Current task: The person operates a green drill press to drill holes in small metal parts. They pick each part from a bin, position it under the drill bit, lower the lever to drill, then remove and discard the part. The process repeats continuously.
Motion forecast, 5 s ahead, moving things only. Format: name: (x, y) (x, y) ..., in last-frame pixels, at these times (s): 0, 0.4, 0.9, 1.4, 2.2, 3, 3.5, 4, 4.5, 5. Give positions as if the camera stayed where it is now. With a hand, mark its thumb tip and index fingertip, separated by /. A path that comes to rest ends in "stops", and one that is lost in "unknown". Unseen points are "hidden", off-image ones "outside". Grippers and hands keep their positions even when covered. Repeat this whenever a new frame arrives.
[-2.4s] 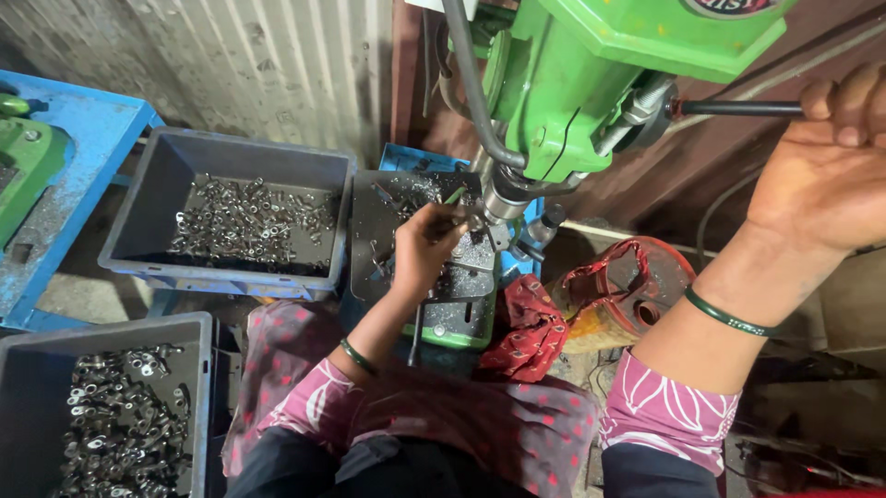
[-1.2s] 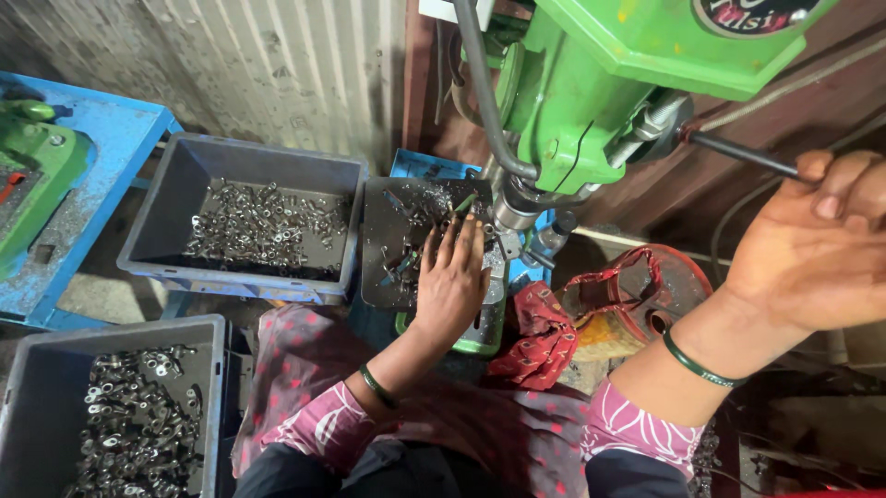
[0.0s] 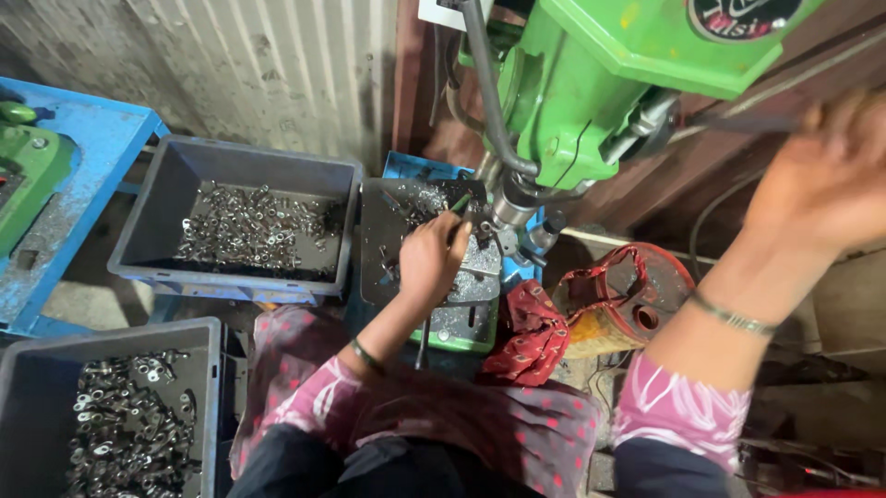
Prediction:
black drill press feed lever: (786, 125) (775, 90) (771, 110) (734, 217) (753, 171) (785, 96) (777, 105) (771, 115) (764, 161) (717, 232)
small metal part: hidden hidden hidden hidden hidden hidden (456, 229) (470, 241) (470, 229) (468, 234)
left hand: (466, 230)/(456, 231) (459, 238)/(455, 224) (472, 244)/(469, 225) (469, 237)/(464, 218) (456, 241)/(455, 220) (423, 250)/(410, 236) (442, 246)/(441, 223) (465, 248)/(455, 232) (474, 239)/(457, 217) (437, 230)/(423, 206)
right hand: outside/(854, 163) outside/(862, 117) outside/(848, 137) (861, 298)/(779, 275) outside/(816, 215) outside outside/(875, 95) outside/(872, 113) outside/(840, 201) (828, 320)/(759, 295)

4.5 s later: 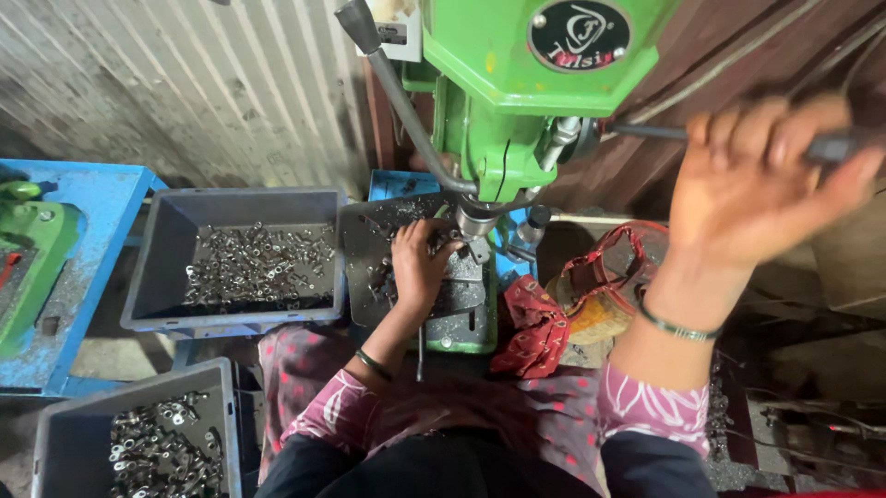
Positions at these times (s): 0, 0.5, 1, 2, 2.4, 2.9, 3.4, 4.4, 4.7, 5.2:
black drill press feed lever: (713, 137) (682, 210) (740, 42) (732, 80) (731, 99) (678, 209) (694, 203) (761, 66) stops
small metal part: hidden hidden hidden hidden hidden hidden hidden hidden (433, 243) (467, 241)
left hand: (461, 245)/(441, 227) (424, 242)/(407, 221) (451, 232)/(448, 243) (456, 255)/(448, 246) (459, 249)/(452, 237) (454, 250)/(450, 241) (457, 252)/(454, 241) (427, 241)/(430, 229) (437, 249)/(425, 236) (473, 245)/(458, 237)
right hand: outside/(792, 166) (798, 284)/(731, 268) (884, 21)/(819, 45) (871, 76)/(805, 107) (872, 108)/(801, 138) (785, 275)/(737, 269) (829, 255)/(757, 256) (882, 31)/(838, 68) outside/(829, 76) outside/(823, 71)

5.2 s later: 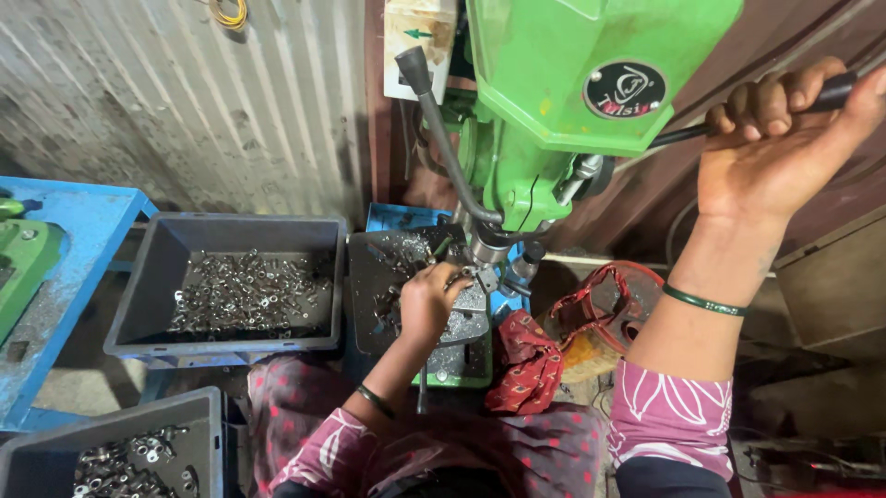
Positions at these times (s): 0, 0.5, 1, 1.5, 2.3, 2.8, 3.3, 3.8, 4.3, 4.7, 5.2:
black drill press feed lever: (734, 123) (695, 222) (675, 248) (734, 104) (720, 150) (712, 181) (683, 248) (715, 174) (715, 143) stops
left hand: (471, 278)/(456, 269) (460, 276)/(455, 267) (455, 278)/(451, 269) (449, 270)/(441, 278) (441, 296)/(441, 283) (455, 298)/(452, 266) (455, 307)/(449, 261) (445, 284)/(440, 266) (386, 272)/(379, 264) (406, 275)/(412, 262) (417, 282)/(415, 268)
right hand: (883, 97)/(789, 133) (814, 259)/(743, 274) (775, 299)/(717, 303) (868, 70)/(783, 113) (867, 141)/(788, 162) (855, 206)/(777, 219) (791, 313)/(733, 298) (845, 204)/(780, 210) (816, 145)/(776, 160) (805, 139)/(777, 154) (792, 138)/(781, 154)

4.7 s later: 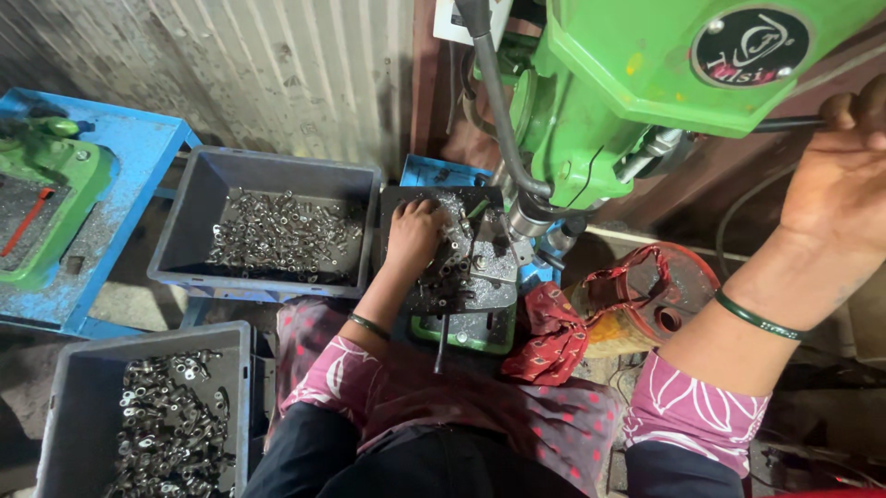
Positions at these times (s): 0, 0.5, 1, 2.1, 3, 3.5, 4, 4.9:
black drill press feed lever: (817, 123) (813, 124) (810, 126) (760, 232) (811, 95) (810, 112) (771, 234) hidden
left hand: (436, 233)/(445, 220) (447, 242)/(447, 227) (500, 245)/(490, 233) (484, 261)/(479, 226) (488, 241)/(481, 231) (493, 245)/(490, 233) (496, 243)/(493, 235) (392, 217)/(381, 199)
right hand: outside outside outside (877, 337)/(804, 303) outside outside outside/(815, 303) unknown

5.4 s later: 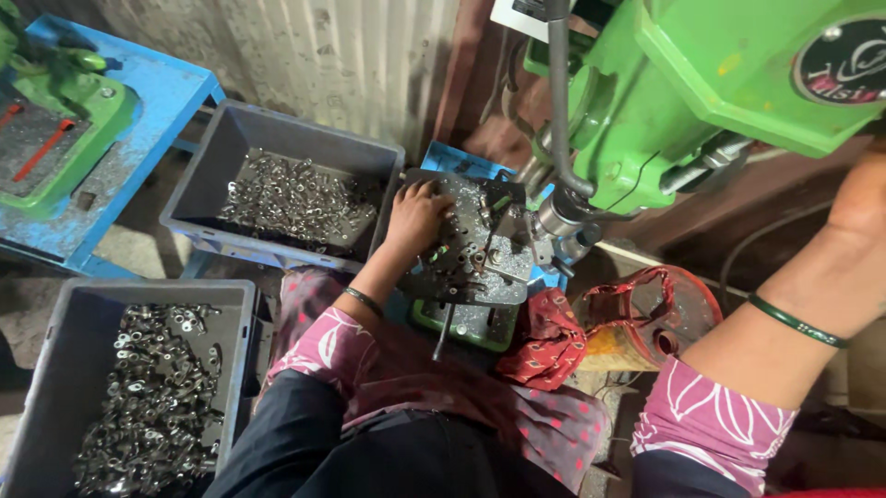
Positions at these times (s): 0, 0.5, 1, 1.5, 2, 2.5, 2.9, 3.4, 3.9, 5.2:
black drill press feed lever: hidden hidden (856, 133) (855, 138) (780, 266) (776, 270) (818, 245) (803, 253) (819, 229) (771, 266)
small metal part: hidden (492, 225) (508, 238) (513, 237) (515, 240) (513, 239) (514, 240) (514, 240) (511, 236) hidden
left hand: (446, 213)/(450, 198) (486, 238)/(481, 215) (505, 251)/(503, 230) (520, 248)/(510, 230) (510, 258)/(508, 226) (494, 263)/(506, 226) (494, 264)/(508, 226) (493, 267)/(507, 226) (497, 243)/(501, 228) (498, 241)/(499, 227)

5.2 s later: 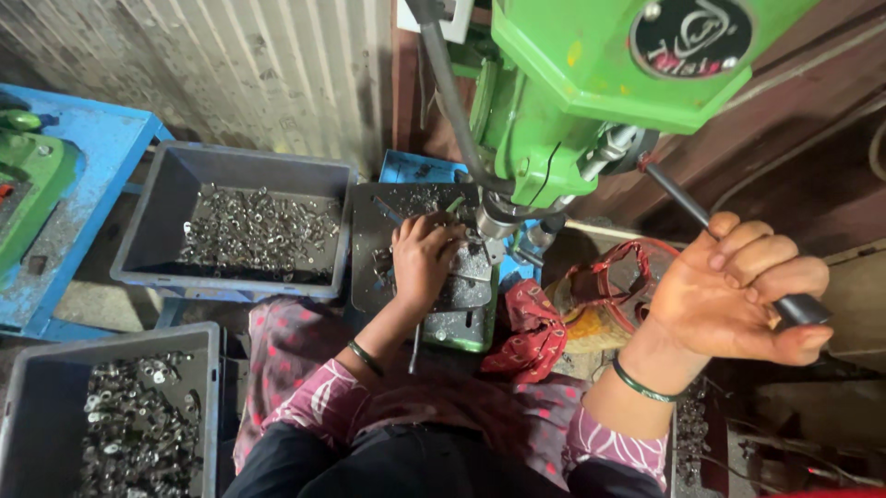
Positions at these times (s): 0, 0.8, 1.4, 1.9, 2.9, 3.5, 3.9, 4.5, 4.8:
black drill press feed lever: (717, 231) (765, 162) (766, 130) (762, 133) (711, 233) (756, 166) (772, 91) (763, 95) (729, 221)
small metal part: hidden hidden hidden (430, 234) (468, 243) (466, 236) hidden hidden hidden
left hand: (461, 243)/(460, 228) (444, 246)/(444, 229) (430, 272)/(435, 251) (434, 247)/(428, 234) (457, 251)/(446, 214) (437, 236)/(418, 213) (452, 237)/(452, 239) (467, 248)/(462, 233) (462, 246)/(460, 233)
right hand: (837, 338)/(757, 294) outside/(826, 212) outside/(837, 167) outside/(836, 170) (836, 347)/(760, 298) outside/(831, 207) outside/(857, 101) outside/(836, 126) outside/(791, 277)

